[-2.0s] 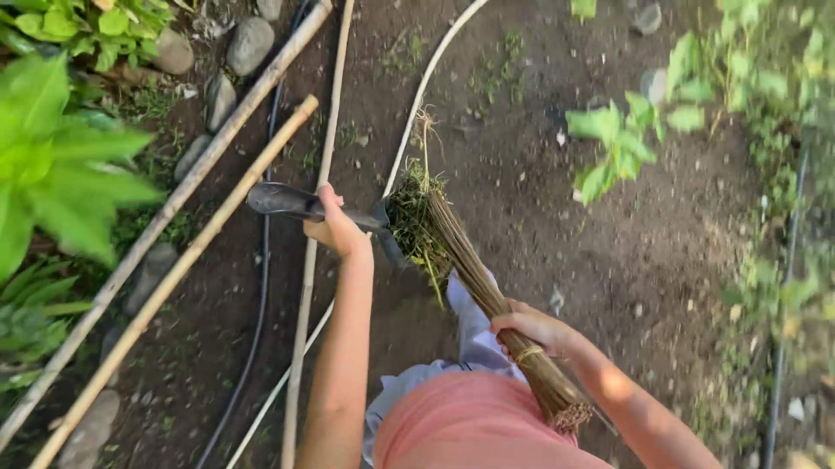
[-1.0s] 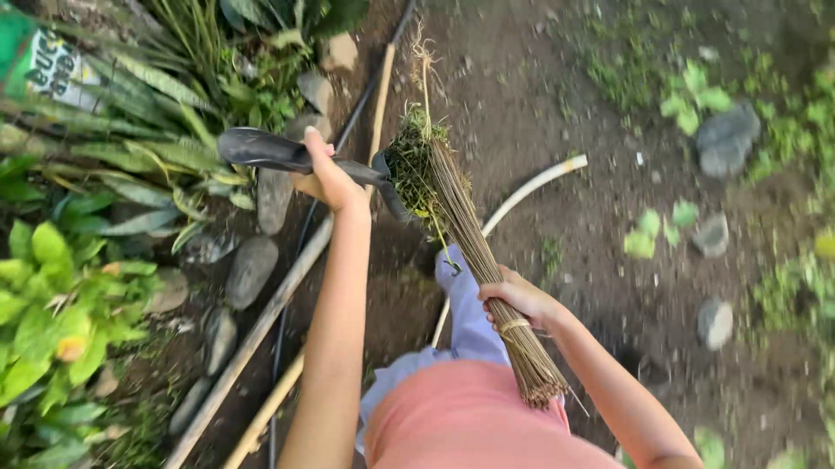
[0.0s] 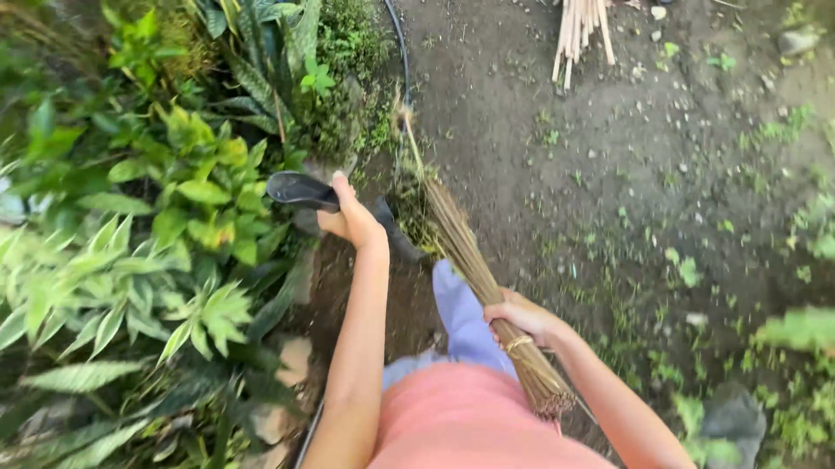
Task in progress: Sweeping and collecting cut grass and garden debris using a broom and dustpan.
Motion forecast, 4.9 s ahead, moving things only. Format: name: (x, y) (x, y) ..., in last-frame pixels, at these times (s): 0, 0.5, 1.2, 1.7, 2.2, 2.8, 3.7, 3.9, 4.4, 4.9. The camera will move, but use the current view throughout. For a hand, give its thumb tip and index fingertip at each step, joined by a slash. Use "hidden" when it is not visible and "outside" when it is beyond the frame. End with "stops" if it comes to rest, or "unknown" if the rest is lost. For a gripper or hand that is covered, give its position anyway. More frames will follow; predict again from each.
stick broom: (485, 287) outside outside outside outside outside outside outside outside outside
black long-handled dustpan: (376, 211) outside outside outside outside outside outside outside outside outside
clump of cut grass with a long rooted stalk: (415, 206) (424, 30) outside outside outside outside hidden hidden outside outside
left hand: (333, 175)/(342, 183) outside outside outside outside outside outside outside outside outside
right hand: (484, 317)/(481, 301) (495, 2)/(492, 4) outside outside outside outside outside outside outside outside

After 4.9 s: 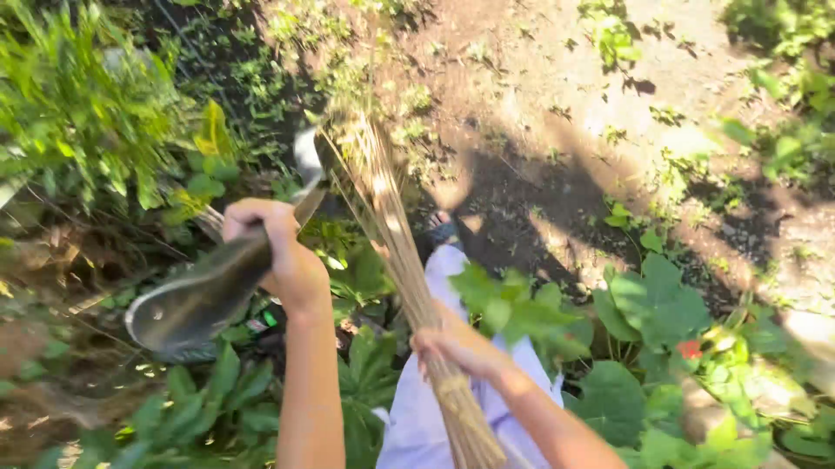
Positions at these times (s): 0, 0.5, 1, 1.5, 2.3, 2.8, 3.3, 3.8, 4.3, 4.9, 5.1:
stick broom: (415, 300) outside outside hidden hidden hidden hidden hidden outside outside (400, 119)
black long-handled dustpan: (298, 211) outside hidden hidden hidden hidden hidden hidden hidden outside outside
clump of cut grass with a long rooted stalk: (346, 124) outside outside outside hidden hidden hidden hidden hidden hidden hidden
left hand: (282, 208)/(273, 218) outside unknown
right hand: (416, 334)/(407, 292) outside outside unknown

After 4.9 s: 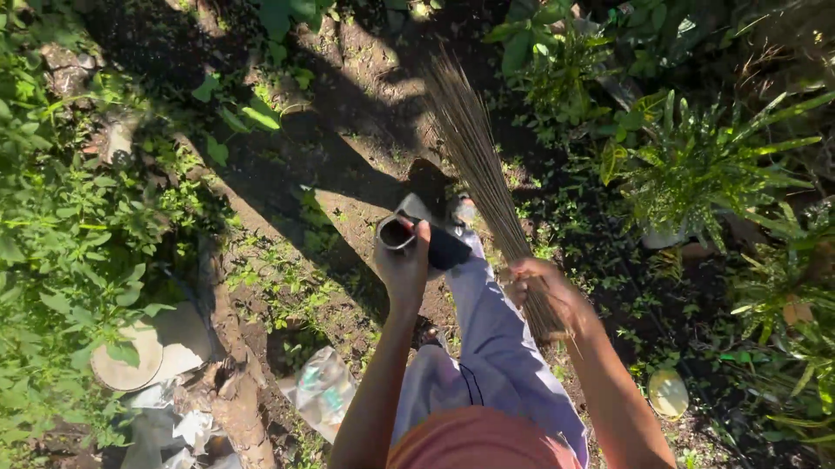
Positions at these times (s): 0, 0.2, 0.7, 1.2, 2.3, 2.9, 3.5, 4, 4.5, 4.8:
stick broom: (498, 219) (494, 65) outside outside outside outside outside outside outside outside
black long-handled dustpan: (425, 234) (427, 66) outside outside outside outside outside outside outside outside
left hand: (422, 225)/(408, 226) (443, 71)/(429, 83) outside outside outside outside outside outside outside outside
right hand: (513, 263)/(516, 270) (502, 106)/(504, 113) outside outside outside outside outside outside outside outside

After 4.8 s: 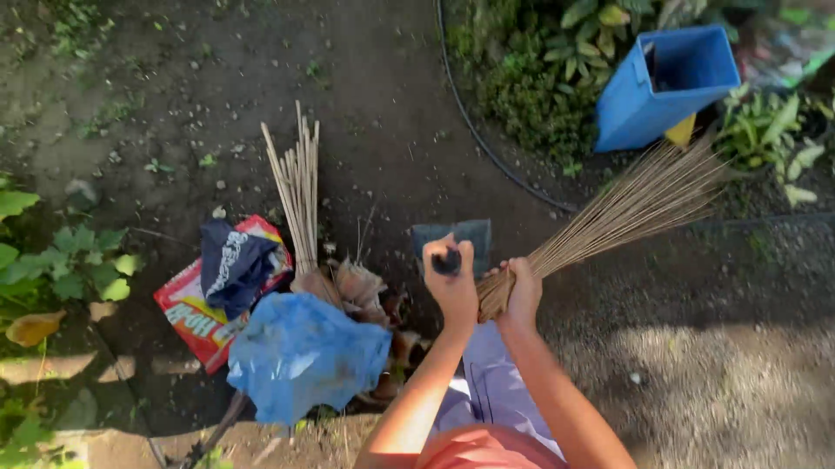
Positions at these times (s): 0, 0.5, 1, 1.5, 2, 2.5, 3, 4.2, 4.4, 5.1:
stick broom: (584, 232) outside outside outside outside outside outside outside outside outside
black long-handled dustpan: (450, 250) outside outside outside outside outside outside outside outside outside
left hand: (467, 242)/(453, 255) outside outside outside outside outside outside outside outside outside
right hand: (518, 258)/(519, 259) (456, 34)/(454, 44) outside outside outside outside outside outside outside outside

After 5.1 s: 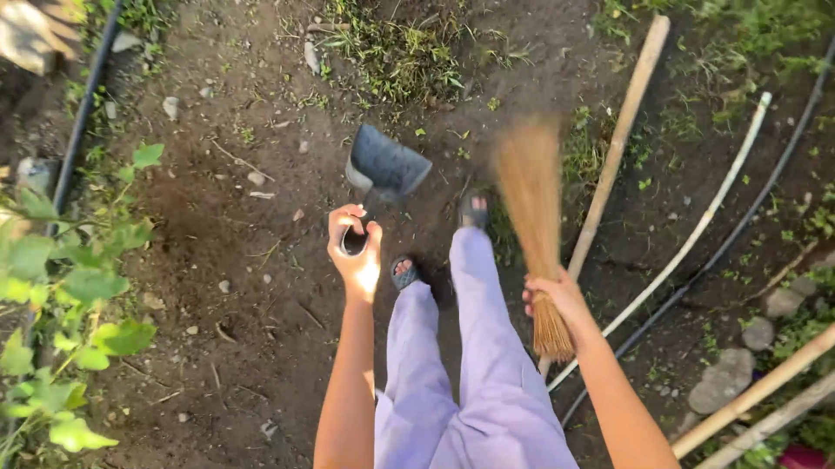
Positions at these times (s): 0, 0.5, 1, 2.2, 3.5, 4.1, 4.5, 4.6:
stick broom: (540, 241) (446, 130) (495, 30) (467, 22) (367, 1) (383, 3) outside (397, 6)
black long-handled dustpan: (376, 189) (376, 67) (376, 60) (318, 71) (268, 67) (262, 52) (256, 41) (254, 44)
pile of cut grass and weeds: (398, 55) (398, 55) (398, 58) (347, 79) (291, 67) (270, 48) (239, 7) (239, 7)
left hand: (373, 225)/(359, 234) (375, 125)/(366, 129) (397, 117)/(389, 119) (352, 127)/(344, 131) (310, 103)/(299, 106) (310, 73)/(300, 75) (312, 66)/(297, 65) (308, 67)/(294, 66)
right hand: (532, 281)/(535, 269) (448, 171)/(448, 163) (524, 87)/(519, 56) (524, 56)/(506, 26) outside outside outside (435, 20)/(427, 5)

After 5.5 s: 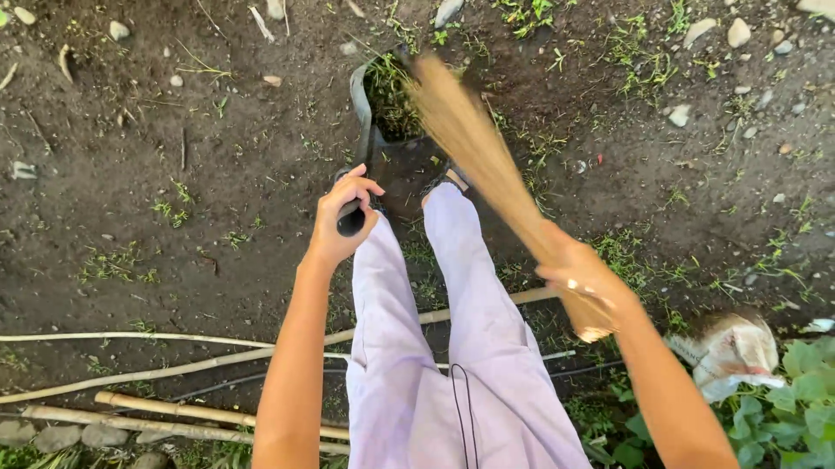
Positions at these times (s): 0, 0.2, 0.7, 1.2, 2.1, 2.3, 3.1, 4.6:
stick broom: (506, 193) (540, 178) (537, 202) (475, 229) (460, 209) (392, 204) (384, 249) (204, 184)
black long-handled dustpan: (370, 133) (366, 140) (362, 141) (350, 151) (318, 147) (312, 146) (292, 150) (125, 229)
pile of cut grass and weeds: (394, 94) (393, 100) (393, 100) (373, 110) (351, 120) (342, 110) (321, 116) (149, 200)
left hand: (372, 209)/(359, 207) (367, 206)/(355, 204) (360, 209)/(348, 206) (342, 217)/(328, 214) (294, 205)/(284, 201) (296, 197)/(288, 195) (183, 184)/(204, 193) (8, 326)/(21, 327)
right hand: (538, 270)/(542, 218) (533, 250)/(541, 212) (530, 275)/(542, 229) (490, 314)/(499, 266) (434, 270)/(448, 240) (393, 265)/(405, 231) (386, 325)/(408, 279) (221, 228)/(225, 215)

